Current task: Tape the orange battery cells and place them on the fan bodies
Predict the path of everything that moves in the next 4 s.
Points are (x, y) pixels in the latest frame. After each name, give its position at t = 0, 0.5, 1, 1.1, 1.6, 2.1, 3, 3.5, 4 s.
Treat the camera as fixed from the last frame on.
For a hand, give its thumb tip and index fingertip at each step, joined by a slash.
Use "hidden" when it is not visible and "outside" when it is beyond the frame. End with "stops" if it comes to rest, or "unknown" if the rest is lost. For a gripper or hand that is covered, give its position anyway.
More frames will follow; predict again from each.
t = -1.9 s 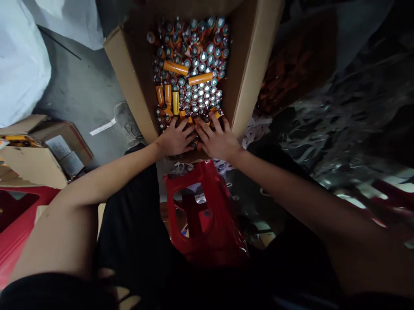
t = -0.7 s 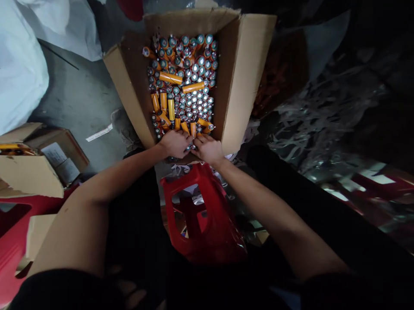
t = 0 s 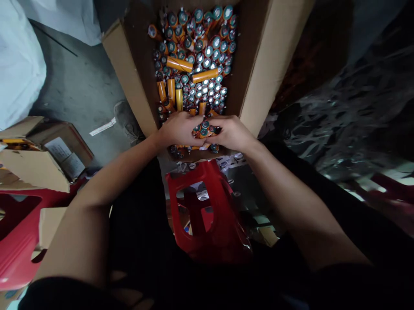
bunch of orange battery cells: (204, 130) (392, 65) (315, 60) (317, 56) hidden hidden hidden hidden hidden
bunch of orange battery cells: hidden hidden hidden hidden hidden (186, 130) (183, 136) (182, 140) (182, 127)
left hand: (205, 139)/(199, 127) outside/(381, 42) (274, 108)/(285, 97) (244, 109)/(250, 100) (185, 108)/(180, 93) (178, 147)/(182, 123) (179, 128)/(185, 122) (182, 134)/(186, 132) (181, 132)/(189, 123)
right hand: (203, 139)/(200, 130) (342, 94)/(356, 75) (299, 90)/(321, 62) (292, 102)/(299, 78) (179, 87)/(170, 63) (190, 135)/(188, 114) (178, 151)/(186, 127) (176, 150)/(184, 134) (181, 140)/(189, 122)

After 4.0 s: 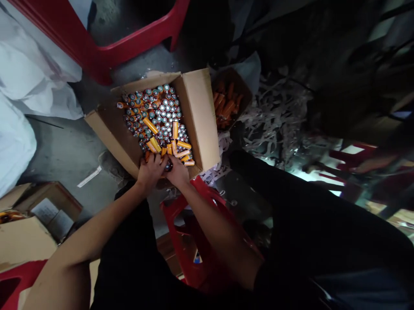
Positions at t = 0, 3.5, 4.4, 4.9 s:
small cardboard tray of orange cells: (230, 99) hidden outside outside

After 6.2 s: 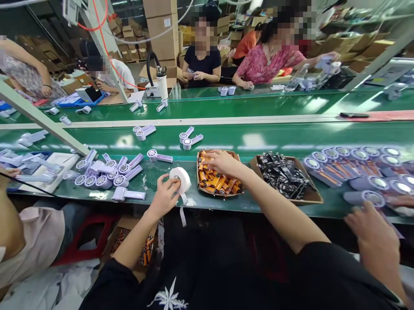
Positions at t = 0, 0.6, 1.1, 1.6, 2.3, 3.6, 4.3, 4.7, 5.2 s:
white tape roll: (180, 180) (191, 177) (192, 175) (192, 198) (180, 184) (180, 184) (191, 184) (183, 179) (184, 179)
lavender fan body: (191, 141) (191, 141) (191, 141) (191, 141) (213, 138) (219, 136) (213, 131) stops
orange battery cell: (207, 158) (207, 163) (212, 161) (218, 157) (257, 127) (226, 141) (216, 130) stops
orange battery cell: hidden hidden hidden hidden hidden hidden hidden (206, 170) (211, 160)
left hand: (177, 191)/(182, 185) (185, 185)/(194, 180) (191, 185)/(196, 177) (194, 207)/(191, 197) (208, 147)/(209, 148) (210, 145)/(211, 144) (183, 191)/(189, 186) (178, 184)/(186, 181) (177, 186)/(187, 182)
right hand: (210, 166)/(203, 165) (201, 178)/(202, 166) (209, 169)/(212, 160) (224, 161)/(223, 158) (255, 140)/(261, 134) (222, 148)/(218, 146) (199, 201)/(202, 205) (203, 178)/(199, 178) (209, 158)/(207, 159)

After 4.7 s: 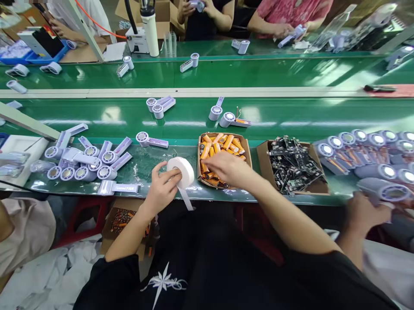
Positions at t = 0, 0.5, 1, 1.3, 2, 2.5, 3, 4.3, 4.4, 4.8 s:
white tape roll: (180, 173) (182, 172) (186, 171) (187, 167) (180, 171) (176, 174) stops
lavender fan body: (217, 110) (217, 110) (217, 110) (217, 110) (239, 99) (215, 116) (217, 118) (225, 119) (228, 117) (230, 111)
orange battery cell: (208, 161) (217, 151) (208, 165) (218, 158) (294, 140) (339, 145) (274, 108) (228, 123) (231, 121) (234, 121)
left hand: (175, 180)/(184, 177) (174, 180)/(185, 175) (179, 178)/(190, 174) (192, 183)/(196, 171) (234, 118)/(233, 104) (201, 128)/(206, 126) (207, 127)/(210, 126) (224, 117)/(224, 119) (225, 116)/(225, 118) (216, 116)/(215, 109)
right hand: (205, 171)/(199, 170) (216, 151)/(212, 149) (204, 170)/(205, 174) (211, 159)/(206, 155) (282, 153)/(286, 144) (321, 153)/(343, 144) (264, 121)/(272, 109) (223, 128)/(220, 125) (222, 128)/(220, 127) (228, 125)/(224, 122)

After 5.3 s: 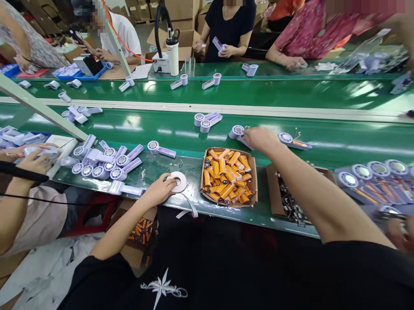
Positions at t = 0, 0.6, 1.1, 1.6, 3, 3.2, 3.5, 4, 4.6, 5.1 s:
white tape roll: (177, 182) (175, 176) (187, 184) (194, 182) (185, 192) (185, 192) (185, 192) (185, 192) (187, 192) (184, 184)
lavender fan body: (248, 133) (280, 135) stops
lavender fan body: (210, 123) (210, 123) (210, 123) (210, 123) hidden (212, 138) (213, 140) (217, 134) (221, 134) (221, 134)
orange battery cell: (260, 140) (288, 141) stops
orange battery cell: hidden (208, 178) (219, 161) (213, 184) (297, 180) (248, 131) (224, 136) (221, 134) (228, 132) (228, 132)
left hand: (175, 194)/(178, 188) (176, 186)/(180, 181) (179, 190)/(189, 188) (186, 186)/(197, 185) unknown

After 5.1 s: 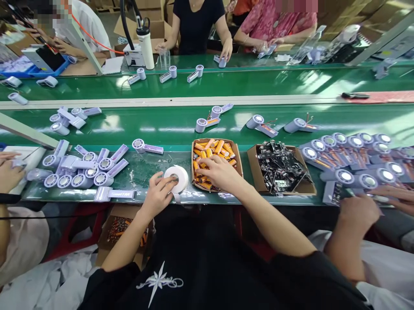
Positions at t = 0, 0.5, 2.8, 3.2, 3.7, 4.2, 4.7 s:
white tape roll: (176, 179) (180, 181) (168, 186) (168, 186) (168, 186) (163, 185) (152, 177)
lavender fan body: (221, 109) (221, 109) (184, 130) (182, 134) (186, 135) (193, 127) (193, 127)
orange battery cell: (203, 165) (215, 162) (269, 172) (194, 126) (190, 136) (200, 127) (200, 127)
left hand: (169, 189)/(177, 184) (172, 191)/(181, 186) (176, 132)/(181, 135) (183, 132)/(183, 134) (189, 127)/(188, 128) (162, 196)/(166, 191) (151, 186)/(156, 181)
right hand: (202, 175)/(194, 175) (215, 160)/(210, 150) (268, 167)/(266, 160) (192, 131)/(191, 124) (190, 138)/(187, 136) (245, 192)/(236, 192) (192, 216)/(192, 211)

